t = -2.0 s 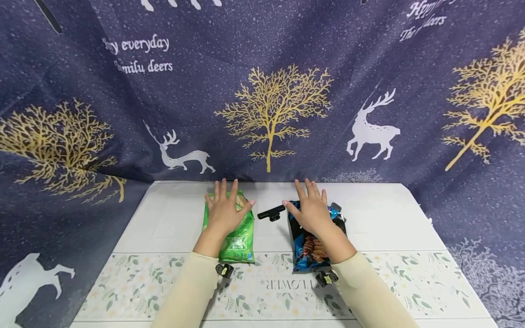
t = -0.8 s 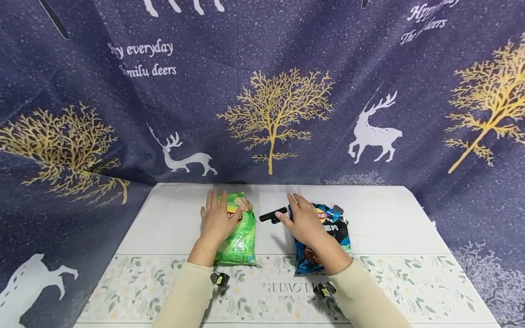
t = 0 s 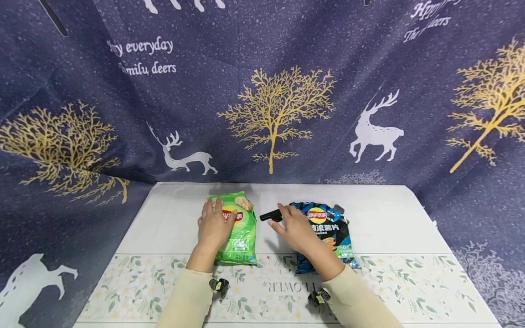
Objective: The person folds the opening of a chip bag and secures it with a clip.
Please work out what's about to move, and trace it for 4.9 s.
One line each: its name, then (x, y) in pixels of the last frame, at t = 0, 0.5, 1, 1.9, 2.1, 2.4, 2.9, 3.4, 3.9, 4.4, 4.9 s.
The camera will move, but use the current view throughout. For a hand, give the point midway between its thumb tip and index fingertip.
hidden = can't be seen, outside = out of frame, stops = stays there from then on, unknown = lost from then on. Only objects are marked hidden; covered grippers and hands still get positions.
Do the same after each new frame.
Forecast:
green Lay's chip bag: (233, 229) (233, 229) (233, 229) (232, 228) (232, 228) (232, 228) (234, 223) (236, 216) (236, 212) (237, 214) (236, 217)
left hand: (225, 205) (221, 208) (218, 209) (216, 207) (216, 207) (215, 207) (216, 205) (216, 200) (215, 197) stops
right hand: (273, 213) (265, 220) (258, 225) (250, 229) (250, 229) (251, 228) (257, 224) (260, 218) (263, 214) stops

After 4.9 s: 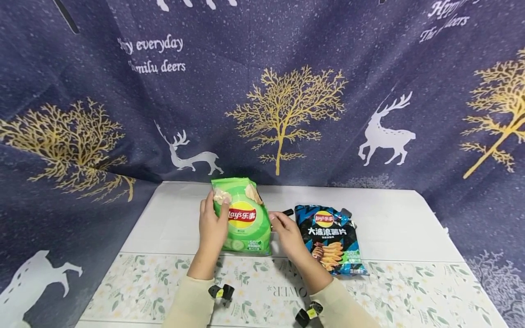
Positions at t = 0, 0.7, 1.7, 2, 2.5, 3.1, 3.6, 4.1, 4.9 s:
left hand: (218, 195) (212, 188) (247, 182) (246, 185) stops
right hand: (267, 215) (265, 218) (264, 220) (265, 221) (265, 220) (276, 208) (280, 214) (279, 222) (277, 234)

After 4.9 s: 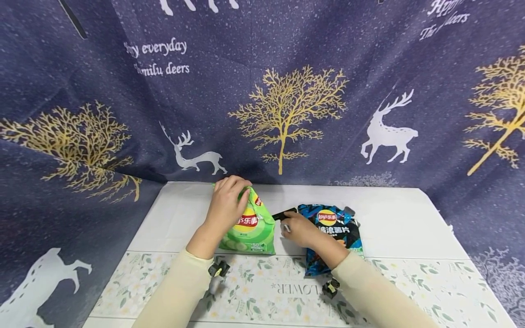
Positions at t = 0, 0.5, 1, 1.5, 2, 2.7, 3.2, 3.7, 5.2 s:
black bag clip: (283, 214) (283, 215) (279, 216) (279, 208) (279, 204) (278, 203) (274, 202) (272, 203) (267, 204)
right hand: (281, 232) (281, 227) (280, 223) (280, 214) (279, 210) (283, 201) (280, 201) (279, 202) (274, 202)

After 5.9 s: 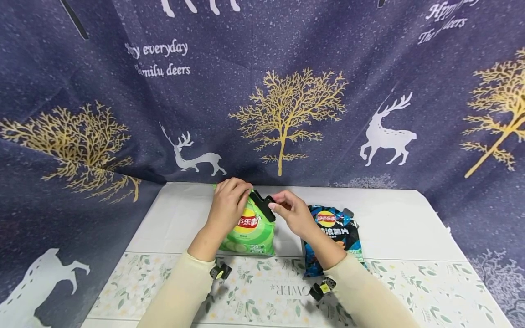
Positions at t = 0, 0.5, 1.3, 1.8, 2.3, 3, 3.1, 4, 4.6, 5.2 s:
left hand: (251, 189) (251, 189) (251, 189) (248, 183) (235, 179) (217, 185) (213, 186) (221, 202) (221, 207) (221, 207)
right hand: (270, 203) (269, 203) (268, 204) (268, 204) (268, 205) (268, 205) (268, 205) (270, 207) (270, 211) (269, 218)

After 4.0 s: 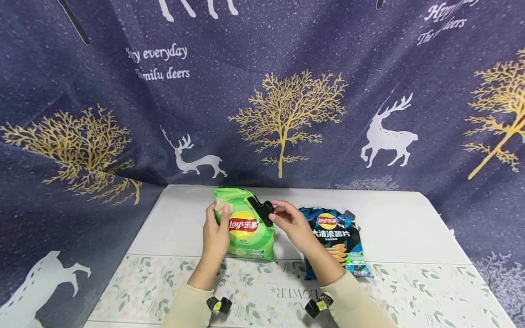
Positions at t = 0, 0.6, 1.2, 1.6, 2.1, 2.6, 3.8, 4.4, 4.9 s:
left hand: (221, 204) (221, 209) (221, 209) (219, 209) (221, 211) (221, 214) (225, 220) (224, 218) (222, 216)
right hand: (270, 209) (270, 213) (269, 220) (271, 221) (269, 223) (268, 227) (265, 232) (266, 231) (269, 228)

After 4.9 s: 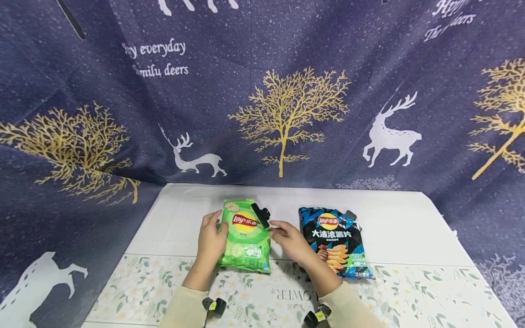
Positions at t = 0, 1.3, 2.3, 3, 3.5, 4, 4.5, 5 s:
left hand: (222, 216) (230, 210) (248, 213) (260, 215) (271, 215) (280, 219) (287, 222) (295, 228)
right hand: (269, 228) (273, 221) (288, 220) (303, 216) (315, 217) (325, 216) (331, 216) (337, 216)

